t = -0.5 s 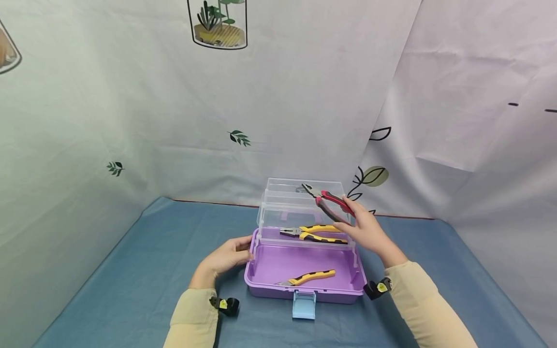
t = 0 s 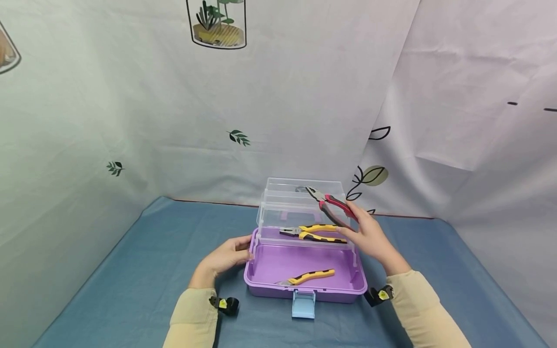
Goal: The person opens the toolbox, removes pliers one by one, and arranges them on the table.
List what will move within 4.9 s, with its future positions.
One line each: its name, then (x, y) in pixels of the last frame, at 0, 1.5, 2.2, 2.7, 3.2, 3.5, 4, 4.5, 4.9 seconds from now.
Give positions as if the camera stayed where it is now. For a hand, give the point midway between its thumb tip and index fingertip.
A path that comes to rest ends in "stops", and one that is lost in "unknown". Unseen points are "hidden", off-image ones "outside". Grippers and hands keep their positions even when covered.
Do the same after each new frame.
red and black pliers: (330, 204) (351, 216) (362, 217) (376, 219) (371, 224) (370, 229) (368, 235) (367, 241) (367, 243)
right hand: (342, 217) (359, 231) (369, 232) (383, 234) (381, 239) (379, 242) (376, 250) (377, 254) (377, 257)

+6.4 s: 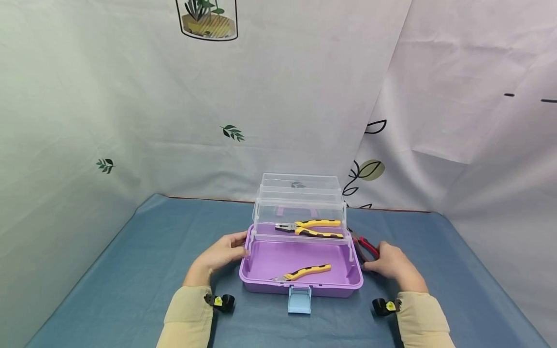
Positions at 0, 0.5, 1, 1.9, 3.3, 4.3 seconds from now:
red and black pliers: (362, 245) (361, 245) (363, 245) (355, 257) stops
right hand: (370, 263) (369, 267) (368, 268) (365, 257) (359, 238) (353, 226)

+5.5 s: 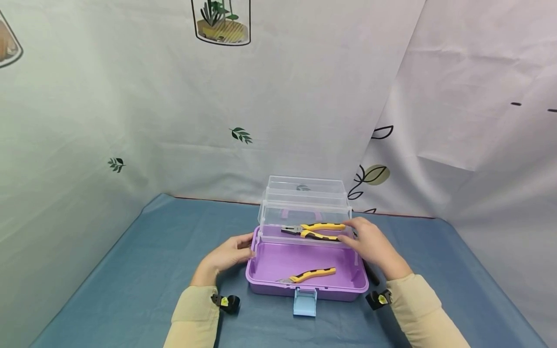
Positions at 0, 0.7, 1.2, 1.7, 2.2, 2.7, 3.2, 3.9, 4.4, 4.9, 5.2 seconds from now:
right hand: (340, 232) (329, 232) (324, 233) (319, 231) (320, 232) (320, 232) (322, 239) (319, 235) (321, 236) stops

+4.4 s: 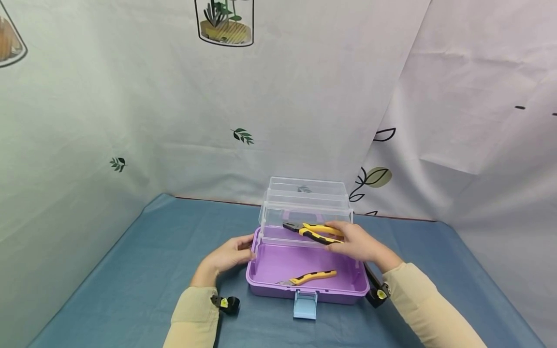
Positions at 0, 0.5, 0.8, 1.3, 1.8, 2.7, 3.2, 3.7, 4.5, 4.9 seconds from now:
large yellow and black combination pliers: (313, 231) (315, 232) (316, 231) (319, 229) (321, 231) (324, 231) (332, 229) (337, 230) (351, 224) (359, 223)
right hand: (322, 238) (324, 239) (325, 238) (329, 238) (331, 241) (334, 242) (342, 242) (347, 242) (362, 236) (369, 236)

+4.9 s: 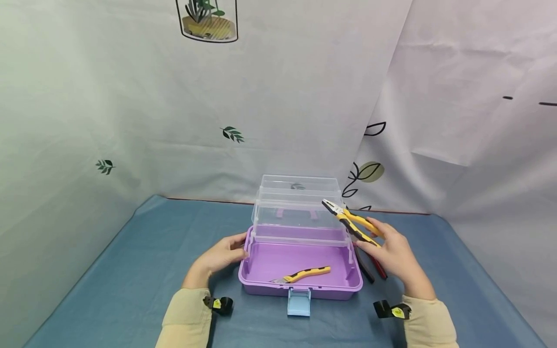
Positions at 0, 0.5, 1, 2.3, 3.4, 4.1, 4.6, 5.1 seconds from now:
large yellow and black combination pliers: (351, 219) (362, 221) (369, 220) (386, 224) (391, 230) (392, 234) stops
right hand: (361, 232) (371, 232) (380, 231) (396, 237) (401, 243) (403, 247) stops

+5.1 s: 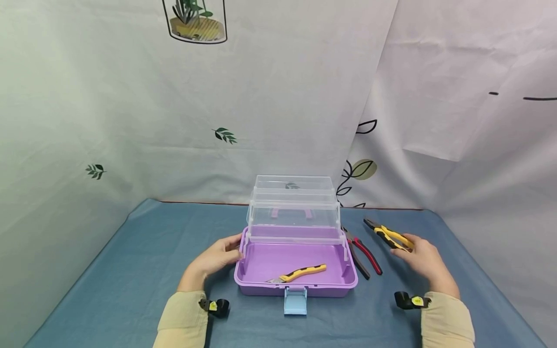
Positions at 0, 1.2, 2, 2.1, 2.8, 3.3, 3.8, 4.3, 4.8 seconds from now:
large yellow and black combination pliers: (386, 234) (380, 238) (377, 244) (377, 244) (377, 246) (373, 240) stops
right hand: (397, 246) (390, 250) (387, 261) (387, 261) (385, 262) (381, 253) (370, 246) (360, 241) (348, 242)

